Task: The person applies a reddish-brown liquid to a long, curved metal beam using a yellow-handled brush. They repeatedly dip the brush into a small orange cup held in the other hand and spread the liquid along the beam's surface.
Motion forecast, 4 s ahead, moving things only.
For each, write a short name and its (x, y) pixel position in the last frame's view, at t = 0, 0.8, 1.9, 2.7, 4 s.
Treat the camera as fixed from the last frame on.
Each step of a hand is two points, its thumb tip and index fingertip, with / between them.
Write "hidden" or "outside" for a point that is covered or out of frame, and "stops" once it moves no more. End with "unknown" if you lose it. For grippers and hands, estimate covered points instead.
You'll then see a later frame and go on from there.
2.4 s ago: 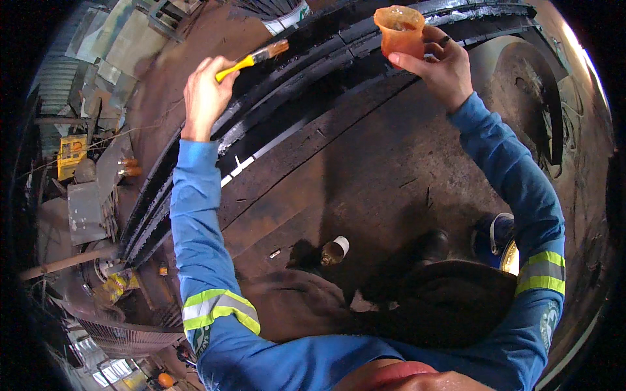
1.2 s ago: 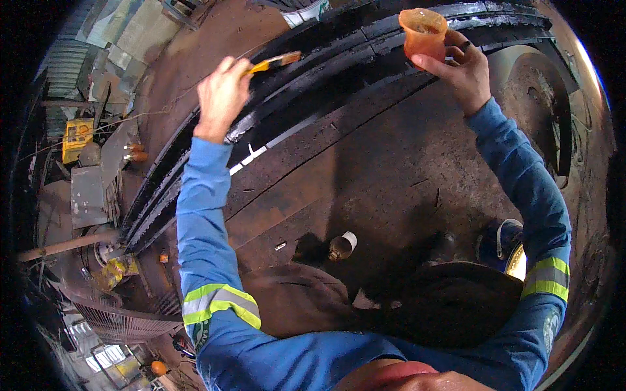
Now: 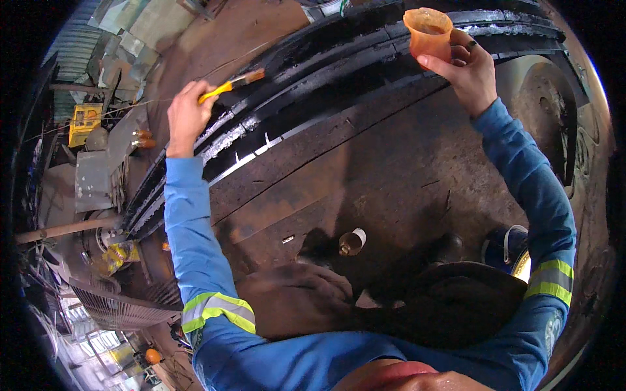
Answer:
yellow-handled paintbrush: (230, 86) (210, 107) (281, 88) (306, 99) (287, 80)
small orange cup: (429, 35) (407, 37) (371, 81) (359, 99) (369, 80)
left hand: (216, 96)/(212, 89) (197, 117)/(191, 112) (252, 100)/(249, 82) (279, 108)/(275, 94) (260, 91)/(266, 102)
right hand: (420, 60)/(434, 30) (401, 61)/(414, 31) (378, 108)/(371, 67) (371, 125)/(363, 82) (374, 104)/(378, 65)

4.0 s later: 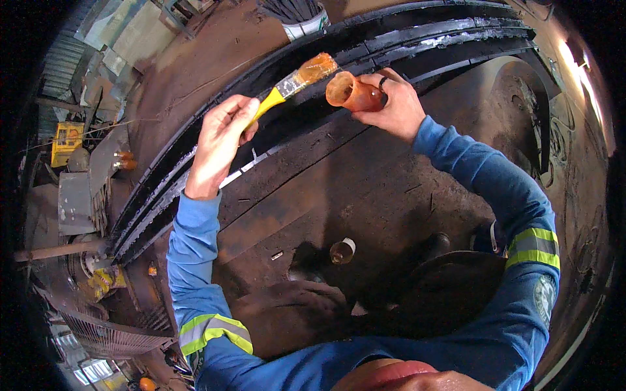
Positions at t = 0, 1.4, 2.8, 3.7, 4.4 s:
yellow-handled paintbrush: (281, 94) (200, 111) (218, 100) (201, 109) (241, 82)
small orange cup: (353, 93) (337, 102) (329, 108) (339, 101) (334, 108)
left hand: (255, 104)/(259, 115) (192, 124)/(186, 121) (209, 109)/(202, 108) (193, 120)/(187, 119) (235, 91)/(226, 90)
right hand: (359, 115)/(361, 79) (344, 127)/(344, 91) (338, 130)/(334, 94) (348, 125)/(345, 88) (345, 132)/(341, 92)

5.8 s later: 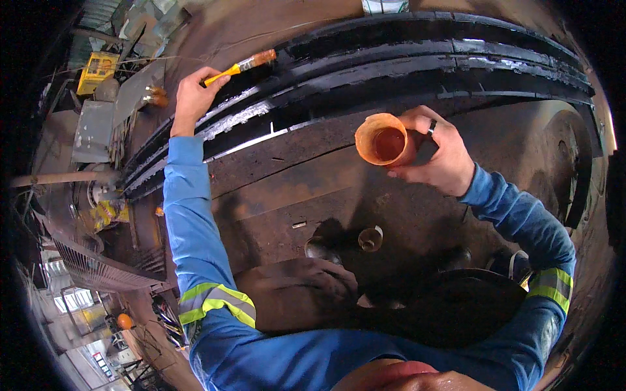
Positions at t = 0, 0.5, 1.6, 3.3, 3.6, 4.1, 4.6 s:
yellow-handled paintbrush: (238, 68) (247, 75) (248, 63) (272, 63) (241, 79) (244, 65) (233, 66)
small orange cup: (386, 141) (380, 131) (377, 135) (374, 137) (375, 139) (372, 139) (370, 148)
left hand: (228, 79)/(219, 75) (235, 83)/(226, 78) (239, 73)/(230, 71) (254, 73)/(242, 72) (233, 86)/(218, 86) (235, 73)/(223, 72) (225, 71)/(216, 82)
right hand: (396, 175)/(393, 127) (388, 164)/(382, 119) (386, 166)/(380, 122) (385, 167)/(377, 125) (385, 167)/(377, 124) (384, 168)/(376, 125) (381, 176)/(375, 134)

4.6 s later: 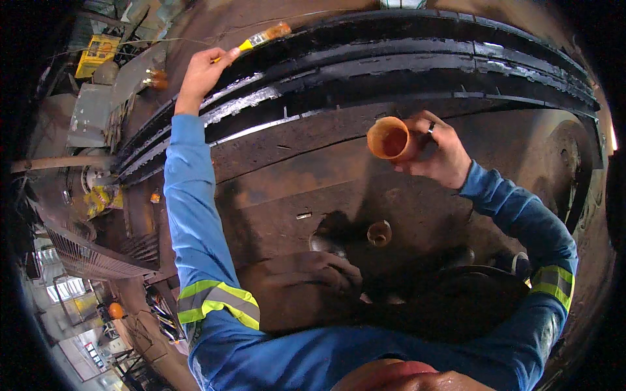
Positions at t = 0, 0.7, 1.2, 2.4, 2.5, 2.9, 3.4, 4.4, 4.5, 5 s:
yellow-handled paintbrush: (248, 44) (309, 29) (329, 42) (352, 29) (366, 25) (352, 14) (381, 23) (458, 105) (463, 117) (437, 118)
small orange cup: (392, 140) (384, 134) (388, 138) (448, 136) (452, 137) (451, 132) (453, 130) (473, 127) (465, 128) (446, 125)
left hand: (240, 49)/(228, 59) (295, 36)/(277, 37) (313, 47)/(296, 42) (344, 31)/(324, 27) (349, 29)/(328, 24) (335, 22)/(314, 21) (371, 28)/(351, 21) (432, 93)/(434, 79) (437, 107)/(438, 93) (413, 116)/(410, 102)
right hand: (401, 169)/(399, 126) (395, 163)/(391, 120) (398, 166)/(396, 125) (450, 167)/(456, 128) (450, 166)/(457, 128) (450, 161)/(457, 124) (455, 159)/(462, 121) (472, 154)/(481, 118) (465, 154)/(472, 118) (448, 152)/(453, 114)

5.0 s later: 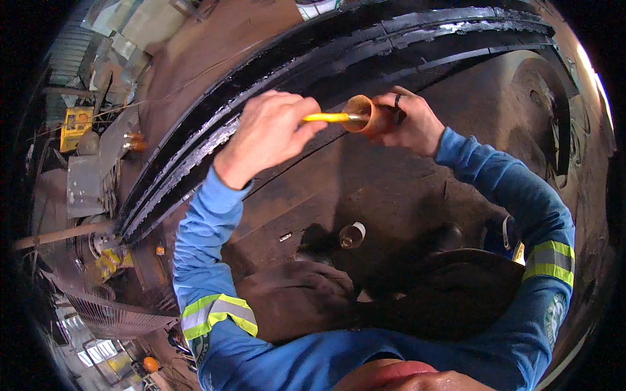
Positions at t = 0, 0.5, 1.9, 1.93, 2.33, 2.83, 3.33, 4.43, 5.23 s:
yellow-handled paintbrush: (342, 117) (309, 111) (153, 27) (154, 24) (258, 12) (298, 37) (310, 32) (343, 12) (204, 104)
small orange cup: (369, 116) (366, 106) (366, 80) (368, 79) (388, 98) (389, 109) (391, 108) (392, 104) (385, 110)
left hand: (317, 125)/(310, 114) (288, 118)/(284, 129) (154, 61)/(175, 47) (155, 57)/(176, 43) (229, 42)/(239, 39) (279, 46)/(276, 38) (288, 42)/(287, 35) (324, 24)/(319, 15) (190, 112)/(185, 107)
right hand: (382, 141)/(372, 103) (375, 129)/(369, 93) (362, 102)/(372, 73) (362, 104)/(372, 74) (383, 125)/(389, 92) (394, 135)/(398, 96) (394, 135)/(397, 96) (396, 131)/(398, 94) (387, 136)/(388, 101)

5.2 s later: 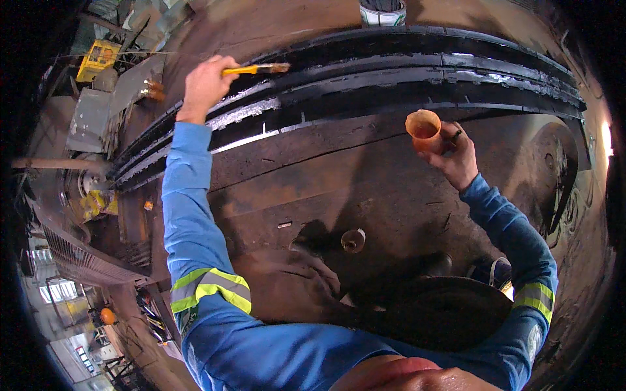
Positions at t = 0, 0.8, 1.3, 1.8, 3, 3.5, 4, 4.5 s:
yellow-handled paintbrush: (254, 69) (449, 38) (578, 119) (597, 135) (582, 74) (580, 81) (577, 95) (576, 92)
small orange cup: (426, 132) (479, 106) (554, 133) (572, 141) (571, 86) (580, 98) (578, 108) (579, 107)
left hand: (238, 72)/(234, 66) (417, 19)/(436, 6) (571, 103)/(578, 103) unknown
right hand: (422, 155)/(431, 125) (478, 131)/(485, 100) (551, 155)/(557, 126) (569, 160)/(575, 138) (575, 105)/(574, 80) (580, 116)/(584, 91) (577, 125)/(578, 101) (579, 129)/(581, 103)

